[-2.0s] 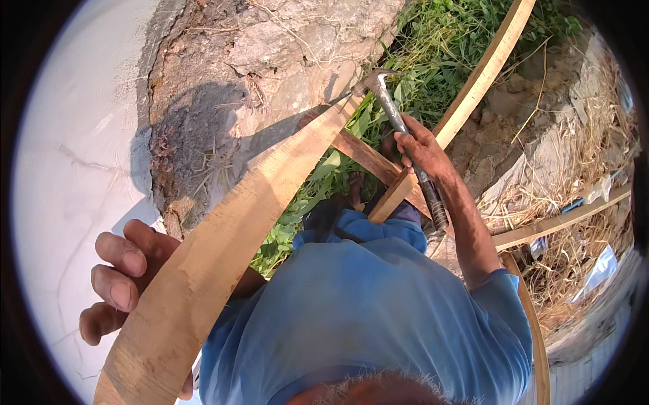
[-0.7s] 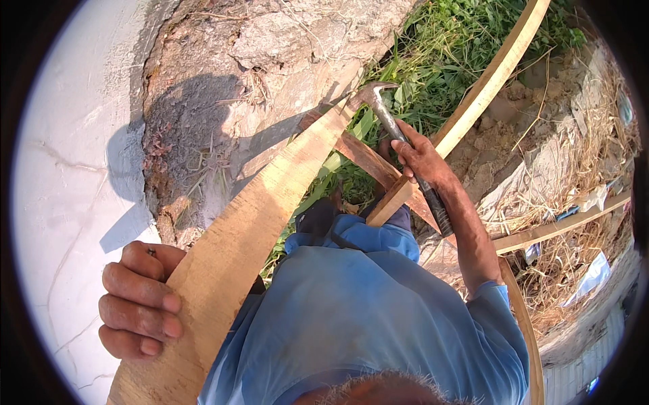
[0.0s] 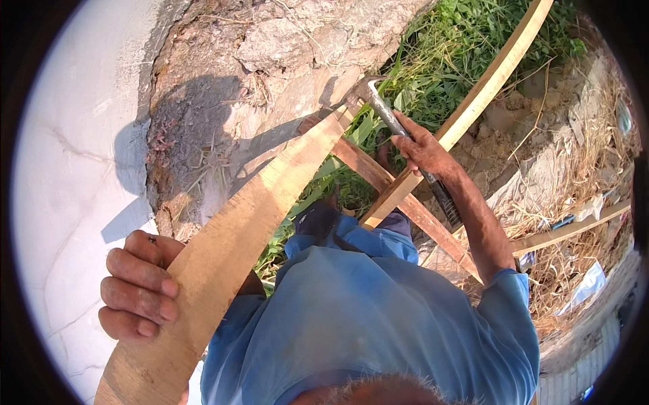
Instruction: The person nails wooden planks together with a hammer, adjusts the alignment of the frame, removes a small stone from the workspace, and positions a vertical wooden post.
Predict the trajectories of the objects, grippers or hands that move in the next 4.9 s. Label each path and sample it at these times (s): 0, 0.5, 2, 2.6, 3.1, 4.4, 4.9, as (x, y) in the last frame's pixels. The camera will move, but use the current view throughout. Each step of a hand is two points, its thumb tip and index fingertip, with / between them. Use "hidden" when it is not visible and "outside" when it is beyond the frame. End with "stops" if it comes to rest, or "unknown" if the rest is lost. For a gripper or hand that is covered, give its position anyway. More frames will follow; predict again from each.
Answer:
claw hammer: (408, 144) (398, 147) (408, 119) (434, 86) (391, 110) (498, 48) (481, 56)
left hand: (148, 336)/(158, 331) (143, 322)/(153, 322) (332, 122)/(310, 97) (321, 141)/(290, 104) (319, 136)/(296, 108) (306, 138)/(289, 117) (309, 141)/(288, 119)
right hand: (395, 138)/(397, 113) (387, 140)/(390, 117) (402, 116)/(411, 104) (430, 78)/(437, 68) (385, 110)/(388, 96) (492, 32)/(504, 27) (470, 48)/(483, 37)

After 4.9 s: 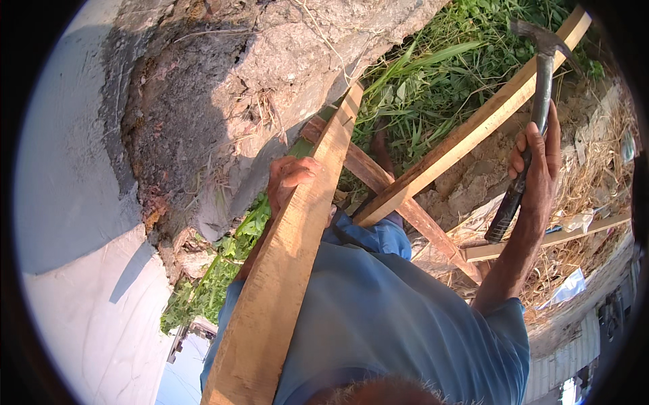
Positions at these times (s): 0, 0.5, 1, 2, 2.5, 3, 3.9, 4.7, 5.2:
claw hammer: (536, 132) (488, 153) (435, 151) (418, 172) (407, 169) (420, 183) (378, 272) (331, 288) (326, 292)
long pale wooden plank: (529, 81) (529, 81) (529, 81) (529, 81) (529, 81) (529, 81) (456, 154) (433, 138) (451, 133)
left hand: (336, 200)/(313, 177) (348, 203)/(324, 178) (326, 196)/(314, 179) (328, 193)/(317, 176) (331, 199)/(316, 181) (351, 214)/(334, 197) (321, 235)/(309, 218) (308, 238)/(298, 212) (279, 271)/(287, 261)
right hand: (531, 126)/(542, 104) (480, 161)/(492, 128) (427, 164)/(433, 124) (416, 187)/(413, 147) (455, 145)/(475, 112) (417, 191)/(424, 158) (370, 279)/(383, 261) (326, 293)/(336, 281) (323, 296)/(326, 283)

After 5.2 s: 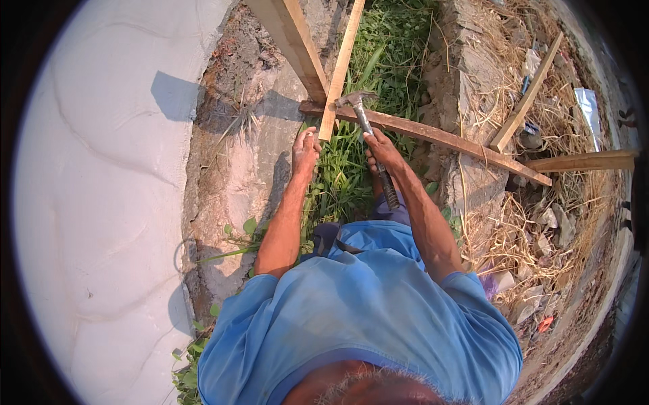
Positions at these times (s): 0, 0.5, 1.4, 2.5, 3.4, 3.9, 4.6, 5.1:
claw hammer: (371, 142) (396, 146) (431, 154) (431, 123) (410, 119) (392, 122) (416, 120) (441, 99)
long pale wooden plank: (353, 25) (353, 25) (363, 38) (358, 43) (354, 32) (353, 33) stops
left hand: (310, 134)/(317, 132) (352, 98)/(350, 94) (374, 89)/(369, 80) (369, 85)/(364, 80) (370, 64)/(353, 63) (366, 64)/(353, 64) stops
right hand: (367, 135)/(364, 133) (395, 138)/(391, 135) (432, 150)/(425, 149) (423, 117)/(419, 123) (414, 116)/(403, 124) (393, 118)/(387, 128) (421, 114)/(412, 126) (441, 92)/(437, 103)

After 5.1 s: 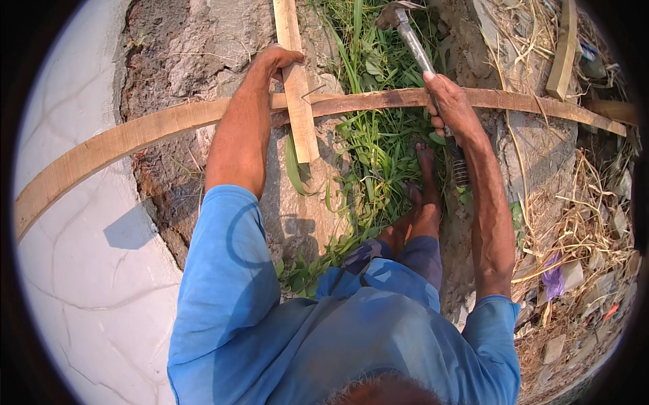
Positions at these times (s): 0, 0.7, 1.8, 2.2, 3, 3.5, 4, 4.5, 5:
claw hammer: (433, 86) (401, 119) (434, 148) (367, 170) (447, 146) (413, 151) (383, 158) (345, 183) (339, 194)
long pale wooden plank: (286, 18) (282, 15) (278, 19) (278, 15) (273, 31) (284, 20) (284, 21) (290, 17) (294, 24)
left hand: (303, 58)/(293, 62) (300, 60)/(288, 64) (301, 64)/(291, 66) (308, 60)/(297, 63) (296, 70)/(286, 75) (301, 63)/(290, 67) (304, 69)/(291, 71) (305, 65)/(290, 66) (309, 70)/(295, 71)
right hand: (428, 73)/(430, 94) (397, 116)/(402, 129) (449, 143)/(426, 155) (367, 164)/(364, 182) (463, 151)/(434, 159) (419, 152)/(402, 166) (384, 168)/(367, 183) (349, 160)/(341, 178) (337, 184)/(332, 196)

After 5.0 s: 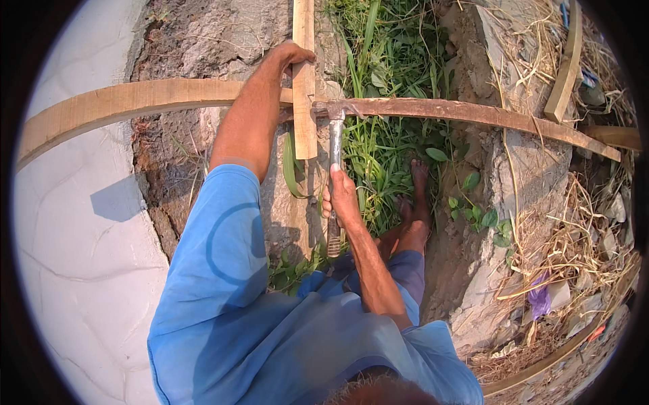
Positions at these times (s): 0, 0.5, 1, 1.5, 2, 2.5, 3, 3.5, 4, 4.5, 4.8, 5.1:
claw hammer: (336, 174) (323, 140) (369, 138) (417, 149) (474, 188) (505, 213) (515, 204) (510, 201) (508, 184) (554, 257) (540, 258) (520, 287)
long pale wooden plank: (303, 16) outside (299, 3) (299, 6) outside outside stops
left hand: (316, 56)/(301, 58) (303, 35)/(288, 37) (306, 43)/(294, 46) (304, 47)/(292, 48) (314, 32)/(303, 34) (415, 81)/(412, 54) (408, 68)/(404, 43) (383, 75)/(384, 38) (400, 77)/(395, 46) (413, 85)/(409, 54) (422, 100)/(421, 58) (519, 118)/(518, 63)
right hand: (336, 163)/(329, 177) (351, 137)/(332, 152) (393, 148)/(365, 149) (414, 153)/(380, 146) (508, 190)/(494, 202) (546, 191)/(535, 208) (552, 169)/(545, 189) (535, 179)/(524, 198) (540, 174)/(529, 197) (580, 283)/(579, 291) (550, 302)/(551, 307) (547, 305)/(548, 308)

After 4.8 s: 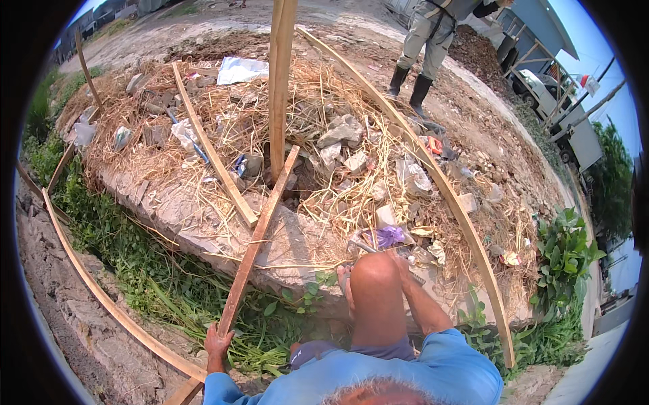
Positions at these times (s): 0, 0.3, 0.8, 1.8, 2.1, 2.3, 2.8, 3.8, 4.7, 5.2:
claw hammer: (373, 252) (398, 264) (379, 265) stops
long tan wooden plank: (431, 164) (431, 164) (431, 164) (411, 116) (426, 120) (429, 124) (440, 125) (421, 138) (418, 140) (398, 130)
left hand: (234, 335)/(215, 322) (252, 293)/(226, 279) (246, 298)/(229, 290) (275, 276)/(259, 274) (277, 265)/(264, 264) (277, 267)/(262, 265) (279, 262)/(265, 262) (273, 281)/(261, 279) (363, 207)/(354, 201) (279, 252)/(260, 248)
right hand: (381, 264)/(388, 260) (393, 258)/(398, 254) (433, 302)/(437, 301) (461, 209)/(473, 201) (466, 204)/(471, 198) (463, 203)/(469, 198) (467, 196)/(467, 193) (452, 242)/(448, 244) (441, 229)/(444, 224) (433, 228)/(437, 223)

